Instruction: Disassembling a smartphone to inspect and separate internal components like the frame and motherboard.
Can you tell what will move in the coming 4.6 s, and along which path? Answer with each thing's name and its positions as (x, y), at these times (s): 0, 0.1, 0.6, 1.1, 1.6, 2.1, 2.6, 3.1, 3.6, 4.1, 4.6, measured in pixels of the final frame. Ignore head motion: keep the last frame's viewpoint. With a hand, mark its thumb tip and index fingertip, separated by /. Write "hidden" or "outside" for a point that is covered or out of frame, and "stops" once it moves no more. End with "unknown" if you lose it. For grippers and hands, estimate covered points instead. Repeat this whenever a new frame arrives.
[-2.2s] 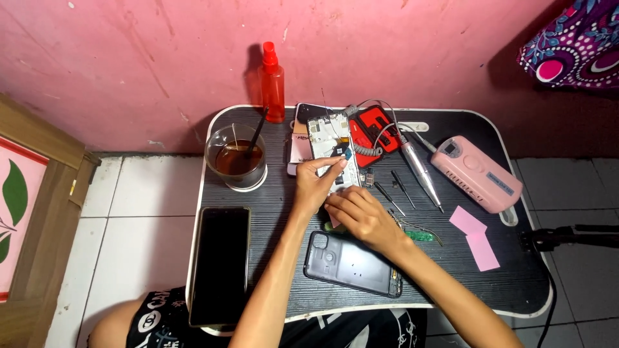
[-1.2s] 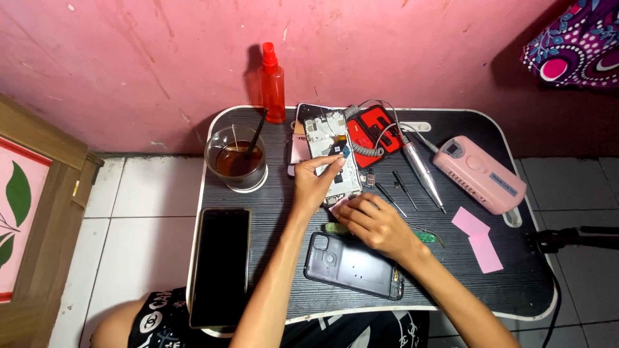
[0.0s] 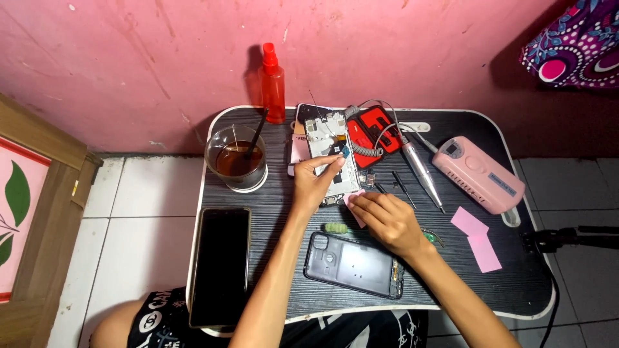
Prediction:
small pink card: (356, 208) (357, 208) (363, 208) (364, 208) (367, 209) (364, 207) (369, 208) (384, 200) (366, 207) (406, 175) (395, 179)
right hand: (361, 213)/(351, 209) (364, 211)/(352, 206) (365, 209)/(355, 209) (366, 208)/(356, 207) (371, 205)/(358, 206) (368, 207)/(357, 206) (367, 207)/(356, 204) (377, 200)/(371, 195) (361, 206)/(355, 202) (406, 182)/(399, 172) (389, 190)/(380, 183)

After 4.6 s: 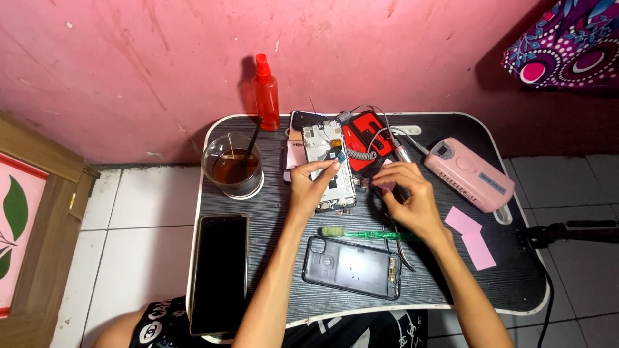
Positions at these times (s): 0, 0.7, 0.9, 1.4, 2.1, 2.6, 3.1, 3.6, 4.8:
small pink card: (386, 180) (390, 169) (386, 179) (395, 170) stops
small blue circuit board with wire: (340, 157) (341, 158) (340, 157) (339, 159) (343, 164) (342, 170) (352, 181) (361, 181) (356, 195)
left hand: (340, 165)/(337, 160) (341, 165)/(338, 162) (339, 164)/(337, 161) (340, 165)/(338, 161) (343, 170)/(341, 168) (341, 173)/(341, 172) (348, 185)/(348, 182) (355, 181)/(355, 174) (347, 182)/(346, 161)
right hand: (383, 191)/(373, 185) (374, 194)/(368, 195) (390, 177)/(384, 174) (393, 175)/(387, 172) (390, 181)/(386, 179) (389, 182)/(385, 182) (359, 191)/(357, 174) (365, 182)/(365, 172) (356, 201)/(360, 191)

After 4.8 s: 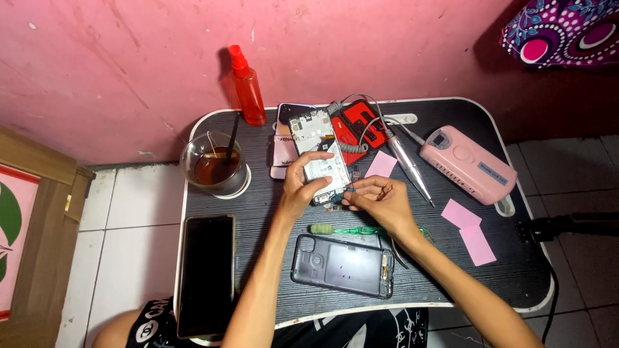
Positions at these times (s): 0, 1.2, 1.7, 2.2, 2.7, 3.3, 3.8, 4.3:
left hand: (333, 179)/(332, 157) (330, 194)/(311, 147) (333, 197)/(312, 145) (334, 198)/(311, 146) (334, 199)/(311, 146) (337, 200)/(313, 146) (341, 199)/(313, 145) (342, 200)/(314, 144)

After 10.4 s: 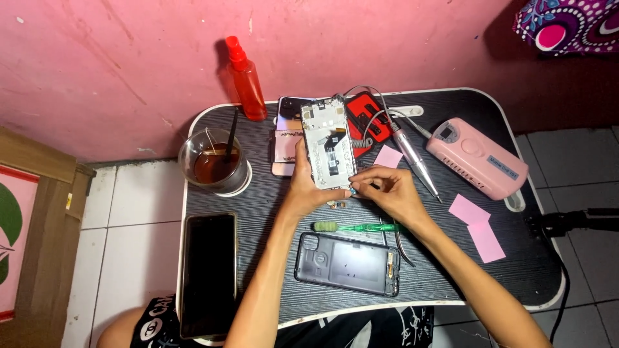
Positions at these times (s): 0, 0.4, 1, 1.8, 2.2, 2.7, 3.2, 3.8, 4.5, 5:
right hand: (353, 187)/(351, 177) (353, 189)/(353, 178) (357, 187)/(370, 182) (359, 188)/(361, 177) (357, 190)/(355, 180) (356, 201)/(353, 182) (354, 202)/(350, 183) (357, 201)/(353, 190) (362, 202)/(359, 174) (363, 201)/(360, 190)

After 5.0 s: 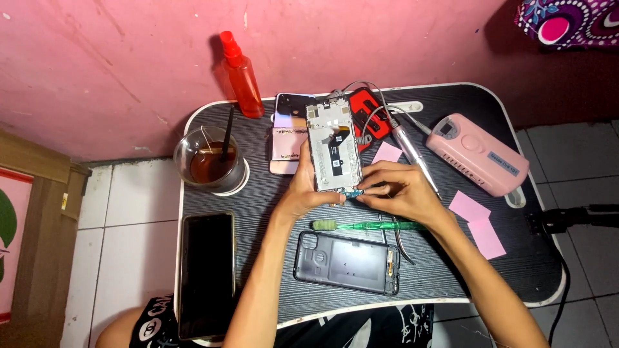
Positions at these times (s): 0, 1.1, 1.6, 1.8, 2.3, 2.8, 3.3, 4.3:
silver smartphone inner frame: (334, 146) (336, 149) (335, 147) (337, 148) (334, 147) (335, 156) (347, 166) (351, 177)
small blue circuit board with wire: (353, 192) (351, 195) (351, 195) (353, 196) (355, 193) (355, 193) (369, 201) (372, 211)
left hand: (346, 203)/(320, 134) (343, 201)/(323, 133) (346, 204)/(324, 134) (352, 206)/(324, 135) (352, 201)/(321, 133) (352, 201)/(330, 138) (366, 204)/(350, 157) (370, 212)/(355, 171)
right hand: (362, 199)/(359, 187) (357, 192)/(368, 169) (355, 191)/(374, 167) (356, 192)/(375, 168) (358, 190)/(365, 178) (362, 191)/(355, 182) (363, 206)/(368, 194) (366, 213)/(371, 208)

